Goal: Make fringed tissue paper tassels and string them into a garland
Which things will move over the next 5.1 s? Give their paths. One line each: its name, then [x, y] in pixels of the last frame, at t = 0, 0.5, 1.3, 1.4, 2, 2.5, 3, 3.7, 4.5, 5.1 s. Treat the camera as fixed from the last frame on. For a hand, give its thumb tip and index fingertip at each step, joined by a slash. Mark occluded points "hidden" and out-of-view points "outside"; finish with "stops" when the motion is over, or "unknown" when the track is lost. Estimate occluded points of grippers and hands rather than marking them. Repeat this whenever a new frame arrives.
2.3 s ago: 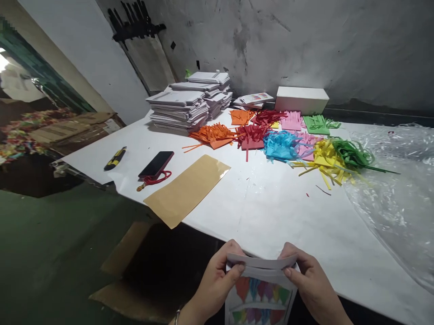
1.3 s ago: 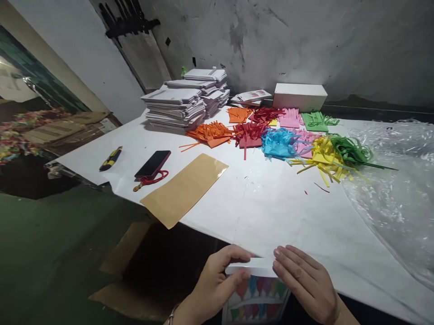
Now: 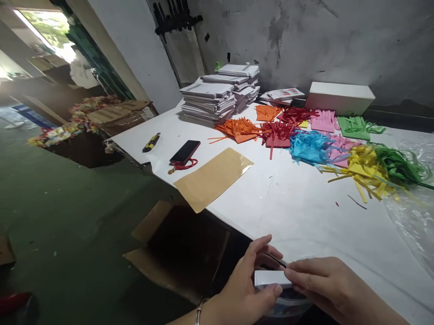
white printed garland package: [279, 293] [294, 300] [283, 302] [276, 299] [173, 255] [182, 243] [180, 247] [183, 254] [185, 248] [184, 248]
tan sheet of clear stickers: [214, 179] [214, 179] [214, 179] [214, 179] [211, 179] [210, 183] [213, 185] [211, 190] [218, 185] [227, 186]
left hand: [282, 297]/[270, 239] [277, 280]/[288, 281] [266, 278]/[280, 275] [264, 274]/[268, 272] [177, 214]/[183, 221] [196, 209]/[202, 223] [201, 214]/[207, 224] [204, 229]/[204, 237] [204, 208]/[209, 230] [207, 206]/[203, 239]
right hand: [295, 291]/[273, 275] [311, 279]/[291, 271] [309, 289]/[299, 279] [304, 288]/[294, 278] [208, 218]/[200, 209] [211, 208]/[207, 211] [215, 212]/[212, 212] [215, 208]/[209, 209] [209, 206]/[208, 210] [217, 213]/[214, 218]

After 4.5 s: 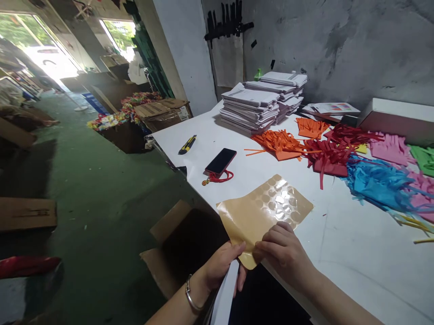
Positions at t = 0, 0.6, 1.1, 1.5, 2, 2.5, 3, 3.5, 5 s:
white printed garland package: [222, 296] [221, 295] [223, 294] [225, 293] [230, 291] [274, 313] outside outside [307, 221]
tan sheet of clear stickers: [263, 213] [275, 217] [273, 216] [273, 216] [275, 215] [280, 219] stops
left hand: [246, 240]/[248, 272] [250, 239]/[243, 285] [250, 239]/[244, 285] [252, 239]/[245, 285] [246, 234]/[249, 259] outside outside outside unknown
right hand: [259, 246]/[256, 251] [267, 259]/[261, 262] [264, 248]/[260, 248] [265, 248]/[265, 258] [303, 309]/[301, 274] outside unknown

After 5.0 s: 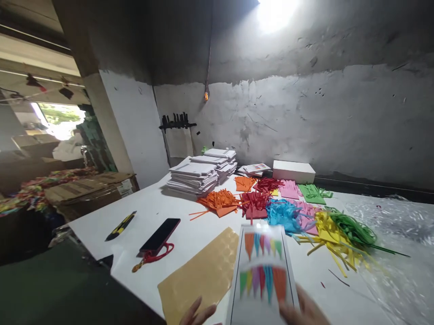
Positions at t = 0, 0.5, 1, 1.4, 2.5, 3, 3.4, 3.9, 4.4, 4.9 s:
white printed garland package: [262, 275] [247, 169] stops
tan sheet of clear stickers: [200, 278] [202, 260] [203, 246] [216, 235] stops
right hand: [277, 273]/[271, 261] [268, 262]/[263, 243] [362, 308]/[356, 306] [329, 238]/[330, 237] [359, 233]/[342, 218] [356, 234]/[358, 235] [346, 230]/[352, 233] [353, 227]/[359, 232] [357, 227]/[364, 232] [361, 226]/[366, 231]

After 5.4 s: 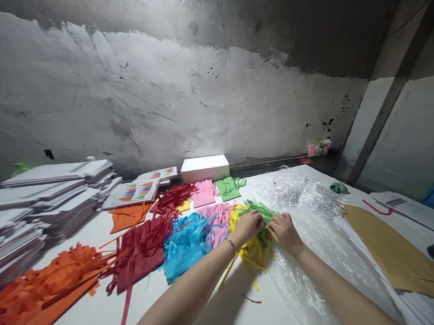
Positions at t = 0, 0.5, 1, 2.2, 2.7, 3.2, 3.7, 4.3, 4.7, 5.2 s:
green fringed tissue sheet: hidden hidden [262, 219] [335, 197] [309, 309] outside outside outside outside outside
left hand: [265, 222]/[263, 219] [263, 219]/[261, 216] [264, 223]/[261, 220] [258, 206]/[255, 202] outside outside outside unknown
right hand: [267, 224]/[270, 228] [266, 224]/[264, 222] [261, 227]/[263, 223] [361, 202]/[358, 208] outside outside outside outside outside outside

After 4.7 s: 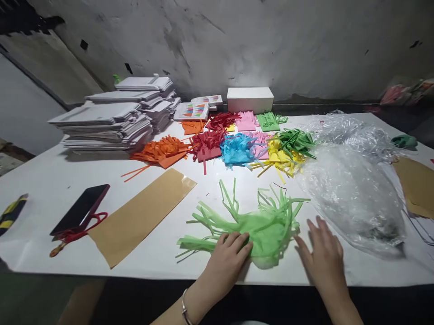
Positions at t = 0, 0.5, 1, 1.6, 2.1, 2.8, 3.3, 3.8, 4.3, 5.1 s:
green fringed tissue sheet: [252, 233] [219, 194] [193, 202] [199, 198] [204, 198] [205, 197] [206, 198] [216, 202] [181, 207] [244, 231]
left hand: [246, 254]/[253, 245] [204, 209]/[205, 209] [191, 211]/[192, 209] [199, 212]/[201, 210] [204, 215]/[206, 212] [206, 216]/[209, 214] [207, 217]/[210, 215] [213, 222]/[219, 218] [179, 228]/[184, 223] [221, 236]/[237, 233]
right hand: [297, 237]/[305, 221] [279, 245]/[270, 241] [258, 207]/[256, 215] [293, 207]/[297, 216] [284, 216]/[277, 212] [271, 206]/[268, 210] [311, 243]/[321, 260] [305, 267]/[297, 238] [201, 313]/[184, 304] [292, 231]/[281, 212]

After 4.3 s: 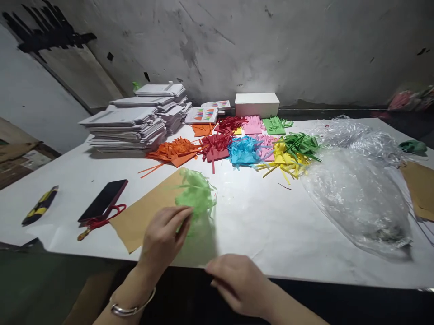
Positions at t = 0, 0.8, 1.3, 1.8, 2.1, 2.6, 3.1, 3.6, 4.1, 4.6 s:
green fringed tissue sheet: [195, 199] [250, 225] [252, 219] [260, 220] [258, 225] [254, 226] [250, 228] [250, 225] [250, 227] [250, 229]
left hand: [193, 217]/[197, 213] [229, 228]/[244, 225] [233, 223]/[246, 223] [248, 227]/[252, 229] [246, 240]/[253, 230] [248, 242]/[253, 239] [240, 234]/[245, 237] [235, 214]/[234, 221] [238, 219]/[241, 215] [237, 227]/[239, 231]
right hand: [212, 293]/[197, 283] [296, 228]/[286, 210] unknown

